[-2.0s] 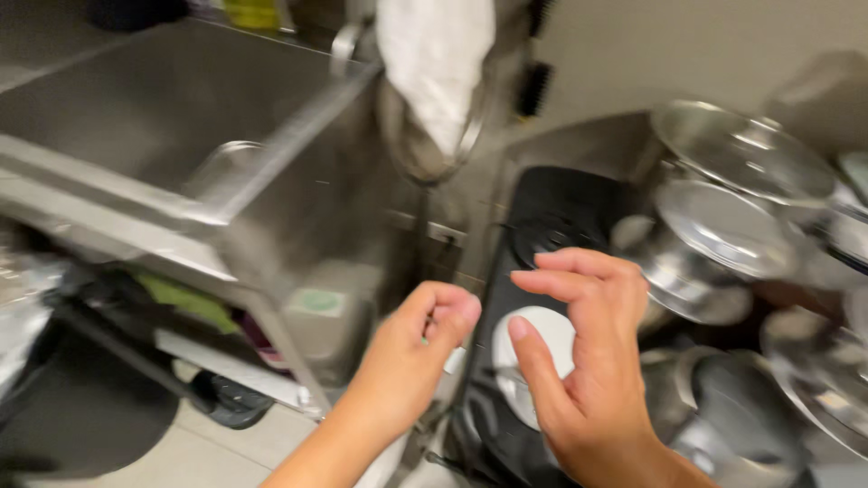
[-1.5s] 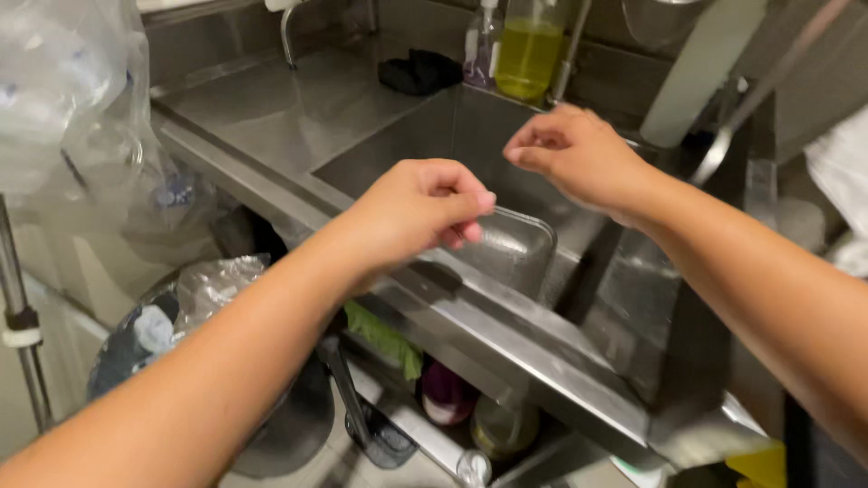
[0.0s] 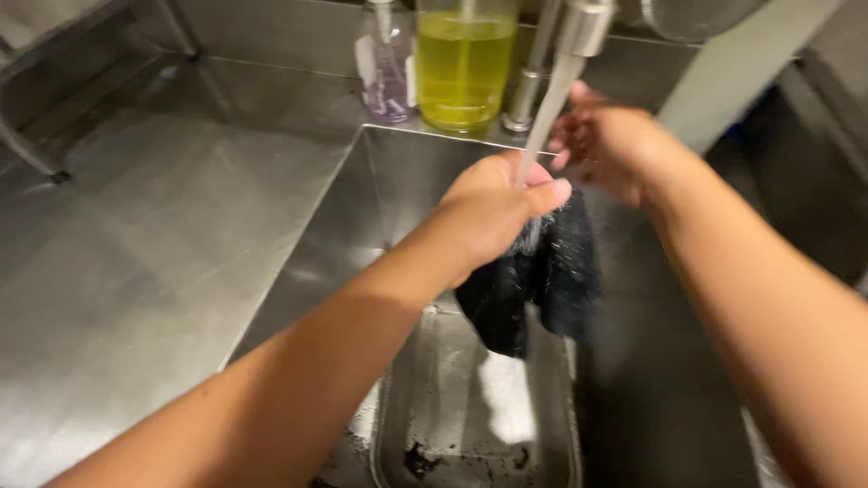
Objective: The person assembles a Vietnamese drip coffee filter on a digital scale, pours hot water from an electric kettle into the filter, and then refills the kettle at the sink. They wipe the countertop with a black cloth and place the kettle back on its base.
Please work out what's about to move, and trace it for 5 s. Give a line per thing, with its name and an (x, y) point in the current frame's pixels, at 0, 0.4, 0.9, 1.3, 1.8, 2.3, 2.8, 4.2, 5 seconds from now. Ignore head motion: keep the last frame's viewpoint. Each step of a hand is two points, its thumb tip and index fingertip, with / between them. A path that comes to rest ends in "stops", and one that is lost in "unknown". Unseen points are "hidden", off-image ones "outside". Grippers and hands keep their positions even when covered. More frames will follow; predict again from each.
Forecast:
black cloth: (532, 278) (478, 243) (486, 290) (535, 273) (458, 256) (519, 328) (478, 259) (525, 281) (528, 270)
left hand: (557, 194)/(548, 196) (476, 144)/(472, 146) (503, 233)/(480, 216) (527, 156)/(538, 173) (405, 57)/(434, 81) (471, 224)/(494, 230) (491, 127)/(504, 136) (516, 172)/(519, 159) (541, 252)/(579, 207)
right hand: (581, 99)/(562, 140) (514, 237)/(501, 241) (532, 185)/(532, 191) (564, 162)/(546, 177) (527, 268)/(534, 261) (506, 197)/(508, 209) (487, 285)/(485, 234) (518, 234)/(539, 198) (514, 210)/(482, 224)

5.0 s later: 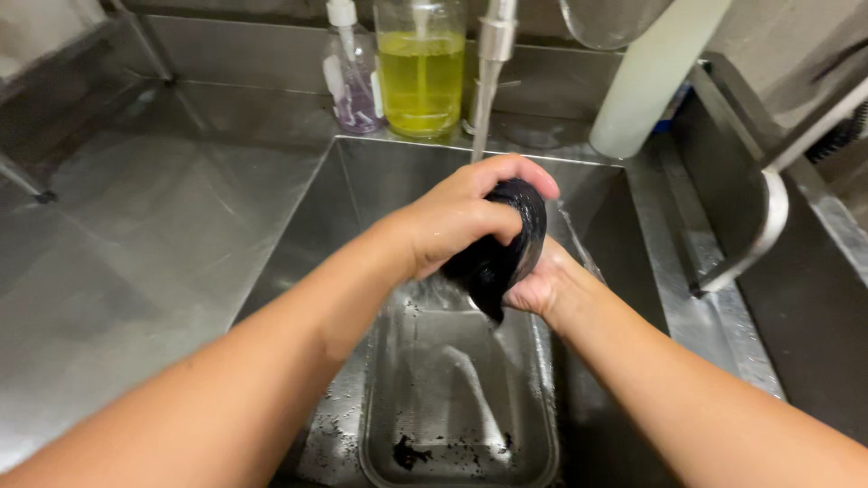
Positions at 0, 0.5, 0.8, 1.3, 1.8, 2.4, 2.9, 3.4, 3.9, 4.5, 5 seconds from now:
black cloth: (502, 251) (454, 248) (461, 257) (506, 271) (472, 233) (423, 292) (402, 330) (407, 329) (414, 328) outside outside
left hand: (511, 230)/(544, 189) (458, 221)/(462, 233) (447, 202)/(455, 224) (534, 217)/(501, 186) (502, 259)/(494, 175) (394, 247)/(436, 250) (467, 310)/(428, 334) (429, 343)/(428, 334) (394, 265)/(414, 283) outside outside
right hand: (488, 199)/(459, 214) (452, 183)/(454, 188) (470, 213)/(473, 202) (538, 89)/(529, 86) (511, 158)/(511, 186) (417, 203)/(420, 231) (331, 432)/(340, 418) (351, 438)/(355, 426) (464, 245)/(453, 249) outside outside

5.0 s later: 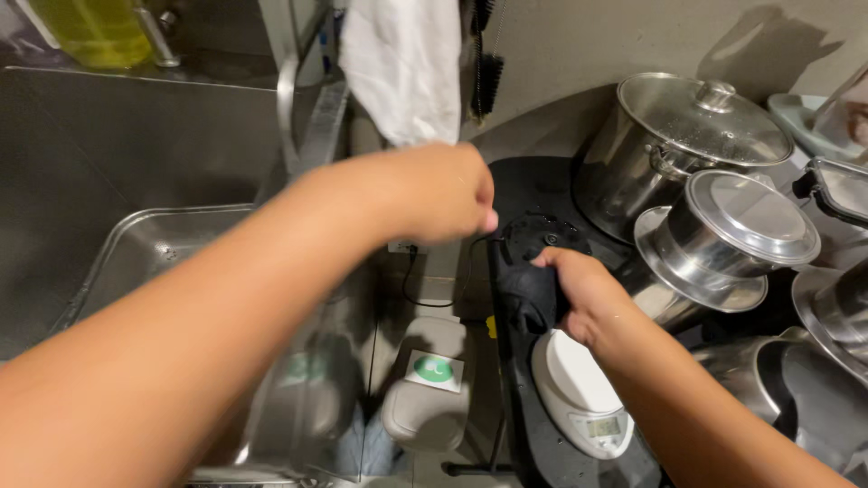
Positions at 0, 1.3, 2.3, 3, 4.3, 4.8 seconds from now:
black cloth: (526, 291) (553, 273) (538, 239) (574, 250) (552, 271) (547, 284)
round black kettle base: (545, 237) (531, 243) (524, 287) (514, 279) (500, 223) (530, 229)
left hand: (486, 225)/(476, 215) (506, 260)/(495, 239) (489, 287)/(483, 258) (478, 285)/(475, 285) (469, 243)/(475, 246) (504, 230)/(506, 231)
right hand: (533, 256)/(524, 260) (534, 303)/(539, 274) (561, 249)/(534, 242) (583, 245)/(571, 239) (525, 301)/(522, 267) (530, 302)/(529, 290)

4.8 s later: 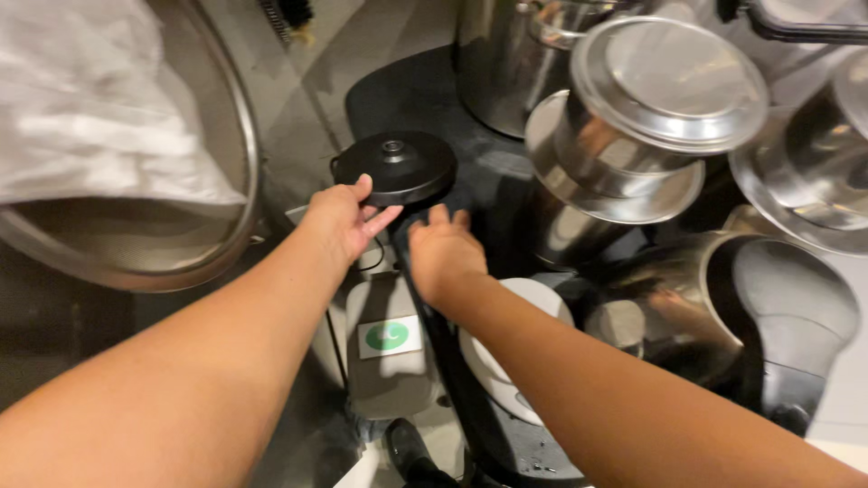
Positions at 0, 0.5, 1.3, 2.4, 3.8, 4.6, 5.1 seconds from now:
black cloth: (441, 224) (396, 292) (429, 487) hidden (493, 315) (646, 326) (538, 311)
round black kettle base: (395, 165) (422, 177) (445, 203) stops
steel electric kettle with black handle: (726, 325) (726, 325) (726, 325) (636, 350) (426, 130) stops
white digital scale: (515, 346) (515, 346) (515, 346) (515, 346) (515, 346) (515, 346) (531, 380)
left hand: (367, 179)/(373, 176) (396, 207)/(371, 222) (860, 487)/(752, 426) outside (414, 189)/(396, 176) (382, 246)/(364, 257) (521, 393)/(483, 297)
right hand: (429, 255)/(425, 239) (418, 302)/(388, 280) outside/(435, 465) outside (497, 281)/(469, 252) (656, 291)/(624, 243) (572, 373)/(533, 327)

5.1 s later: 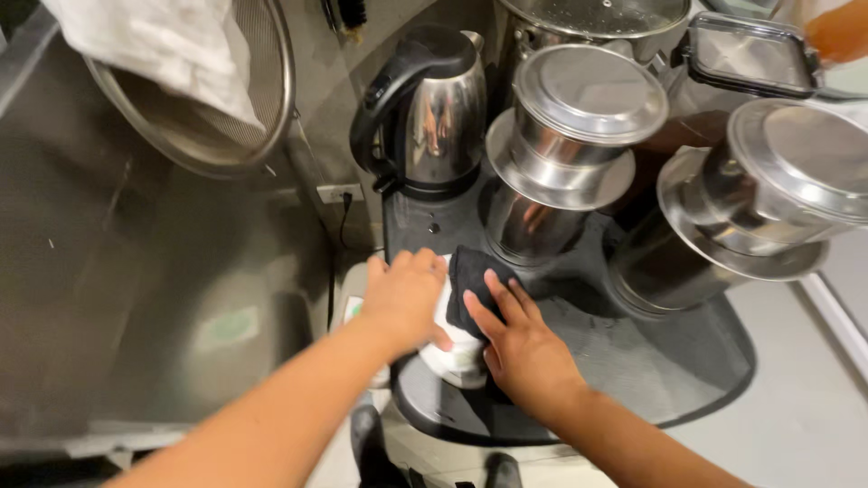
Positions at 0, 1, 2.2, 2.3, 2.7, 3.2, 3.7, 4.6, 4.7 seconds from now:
black cloth: (477, 285) (556, 376) (500, 378) (554, 335) (555, 313) (537, 368) (573, 379) (608, 365) (608, 368)
white digital scale: (448, 332) (485, 333) (419, 317) (438, 325) (460, 323) (469, 316) (473, 322) stops
left hand: (444, 352)/(438, 264) (499, 344)/(442, 253) (435, 332)/(357, 244) (451, 345)/(383, 252) (466, 349)/(424, 253) (492, 333)/(455, 257) (538, 308)/(532, 305) (620, 338)/(591, 318) (611, 328)/(574, 327)
right hand: (492, 347)/(469, 296) (561, 389)/(528, 335) (529, 412)/(478, 372) (566, 369)/(538, 317) (558, 367)/(545, 316) (590, 430)/(530, 383) (564, 379)/(570, 334) (623, 312)/(605, 322) (627, 317)/(608, 325)

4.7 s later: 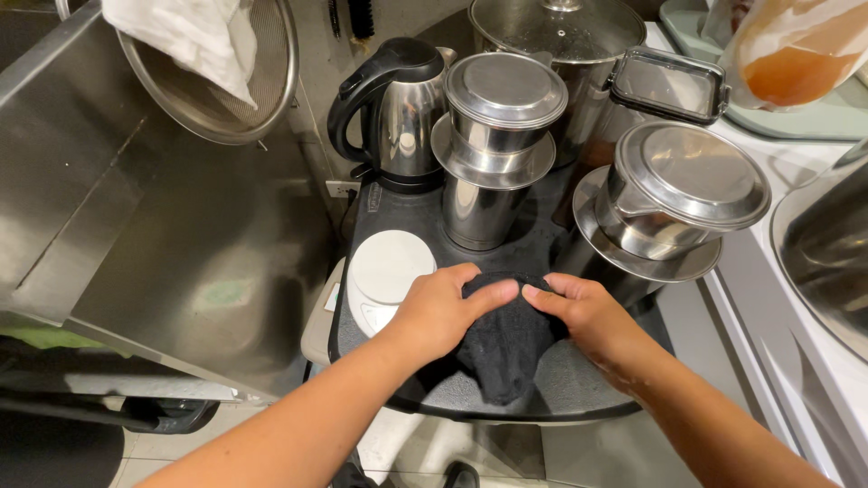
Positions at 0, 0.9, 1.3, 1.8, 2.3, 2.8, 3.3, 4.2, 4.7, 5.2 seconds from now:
black cloth: (506, 336) (399, 276) (492, 283) (486, 316) (496, 320) (487, 323) (487, 321) (484, 317) (487, 316) (503, 342)
round steel coffee filter lid: (506, 91) (506, 91) (506, 91) (508, 102) (494, 79) (387, 105) (462, 85) (502, 104) (501, 101) (504, 91)
left hand: (505, 295)/(485, 298) (377, 306)/(371, 257) (384, 280)/(371, 244) (575, 57)/(540, 36) outside/(499, 12) outside/(385, 15) (420, 3)/(420, 20) (447, 66)/(445, 79) (436, 76)/(427, 94) (642, 200)/(618, 233)
right hand: (530, 294)/(518, 302) (420, 309)/(391, 268) (495, 329)/(478, 283) (466, 360)/(481, 306) (472, 353)/(482, 302) (466, 352)/(474, 304) (468, 351)/(477, 303) (473, 333)/(479, 292) (477, 332)/(482, 289) (491, 324)/(487, 290)

